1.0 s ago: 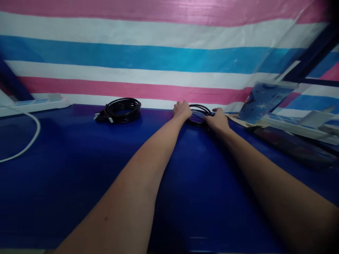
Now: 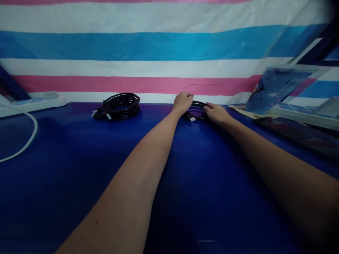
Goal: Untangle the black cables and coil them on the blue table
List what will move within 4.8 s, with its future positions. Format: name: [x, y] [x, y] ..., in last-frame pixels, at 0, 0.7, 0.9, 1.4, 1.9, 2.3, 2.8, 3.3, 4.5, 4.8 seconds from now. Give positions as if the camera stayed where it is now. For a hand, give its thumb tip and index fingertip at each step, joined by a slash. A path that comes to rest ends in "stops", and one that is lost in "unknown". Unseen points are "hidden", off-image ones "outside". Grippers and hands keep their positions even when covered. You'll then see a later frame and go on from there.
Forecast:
black HDMI cable: [197, 111] [199, 109] [187, 108] stops
black HDMI cable: [122, 102] [122, 102] [122, 102] [119, 97] [106, 89] [62, 68] [103, 79] [163, 95] [154, 115] [170, 126]
left hand: [190, 97]/[193, 98] [180, 101]/[185, 99] [145, 110]/[149, 103] [123, 101]/[121, 103] [97, 80]/[99, 87] [23, 44]/[40, 59] unknown
right hand: [204, 107]/[200, 107] [207, 93]/[209, 90] [197, 88]/[197, 84] [193, 96]/[190, 95] [190, 96]/[187, 99] [190, 94]/[186, 98] [177, 91]/[176, 97] [116, 70]/[116, 91] [156, 104]/[166, 115] [159, 115]/[165, 122]

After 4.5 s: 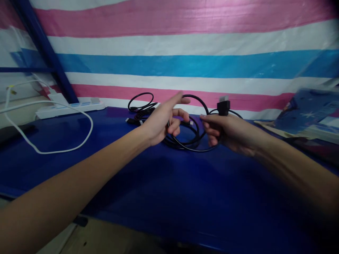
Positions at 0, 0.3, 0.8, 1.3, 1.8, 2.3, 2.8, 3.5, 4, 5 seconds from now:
black HDMI cable: [190, 126] [203, 137] [197, 129] [196, 139] [196, 142] [193, 140] [203, 138] [203, 139] [207, 119] [192, 115]
left hand: [184, 91]/[194, 102] [209, 106]/[207, 118] [201, 107]/[192, 118] [196, 124]/[188, 124] [188, 126]/[182, 128] [194, 121]/[191, 127] [199, 147]/[197, 139] [209, 131]/[200, 134] [194, 101]/[199, 108] [180, 107]/[187, 115]
right hand: [197, 118]/[207, 127] [199, 126]/[202, 133] [211, 112]/[216, 95] [204, 121]/[197, 105] [200, 120]/[193, 118] [200, 121]/[186, 120] [205, 117]/[195, 112] [219, 114]/[201, 107] [215, 108]/[213, 81] [189, 120]/[177, 116]

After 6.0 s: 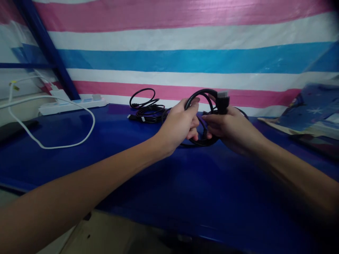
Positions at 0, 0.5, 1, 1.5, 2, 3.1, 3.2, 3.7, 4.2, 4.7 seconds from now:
black HDMI cable: [203, 119] [199, 137] [201, 131] [230, 97] [201, 132] [204, 122] [208, 121] [205, 124] [202, 128] [199, 129]
left hand: [201, 102]/[207, 103] [206, 120]/[204, 127] [208, 105]/[207, 114] [175, 99]/[171, 99] [215, 90]/[207, 118] [197, 91]/[198, 104] [209, 109]/[202, 109] [192, 138]/[198, 129] [181, 132]/[187, 127] [181, 131]/[185, 127]
right hand: [201, 119]/[205, 111] [199, 120]/[210, 128] [202, 112]/[219, 119] [238, 86]/[262, 105] [199, 121]/[215, 129] [198, 119]/[215, 130] [201, 118]/[217, 127] [194, 121]/[200, 133] [195, 120]/[203, 129] [206, 117]/[209, 97]

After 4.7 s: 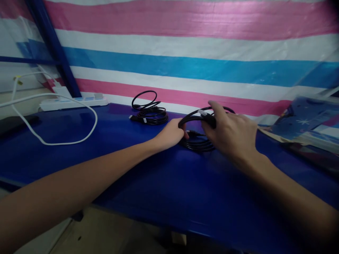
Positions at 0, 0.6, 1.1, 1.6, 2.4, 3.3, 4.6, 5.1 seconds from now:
black HDMI cable: [198, 133] [198, 133] [245, 94] [207, 121] [207, 139] [198, 134] stops
left hand: [181, 134]/[186, 130] [180, 133]/[186, 128] [205, 129]/[188, 141] [214, 130]/[207, 139] [213, 149]/[185, 142] [193, 131]/[183, 131] [199, 135]/[185, 132] [198, 134]/[185, 133]
right hand: [206, 122]/[209, 103] [197, 125]/[200, 132] [259, 85]/[249, 84] [210, 112]/[206, 113] [210, 138]/[232, 149] [196, 142]/[215, 147] [199, 134]/[218, 140] [200, 135]/[219, 141]

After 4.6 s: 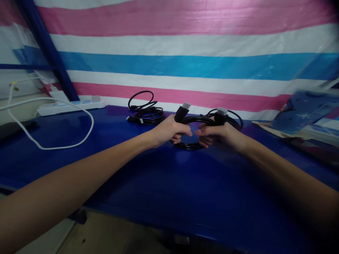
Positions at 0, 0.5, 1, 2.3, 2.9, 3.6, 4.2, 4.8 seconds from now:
left hand: [193, 134]/[178, 131] [192, 133]/[179, 132] [191, 134]/[179, 132] [192, 132]/[174, 130] [189, 125]/[175, 125] [193, 128]/[177, 128] stops
right hand: [194, 133]/[213, 137] [194, 133]/[214, 138] [194, 133]/[215, 138] [194, 132]/[213, 138] [190, 127]/[212, 136] [194, 127]/[213, 132] [197, 132]/[216, 137] [197, 130]/[216, 135]

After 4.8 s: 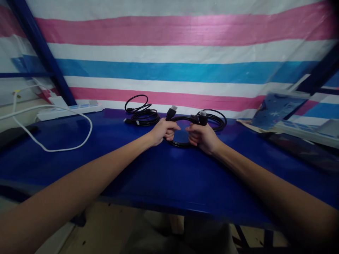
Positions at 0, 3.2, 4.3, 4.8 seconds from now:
black HDMI cable: [183, 131] [210, 123] [210, 124] [213, 122]
left hand: [181, 128]/[168, 128] [207, 118]/[207, 116] [208, 118]/[207, 113] [206, 119]/[196, 118]
right hand: [185, 129]/[200, 133] [219, 123]/[220, 121] [223, 117]/[216, 118] unknown

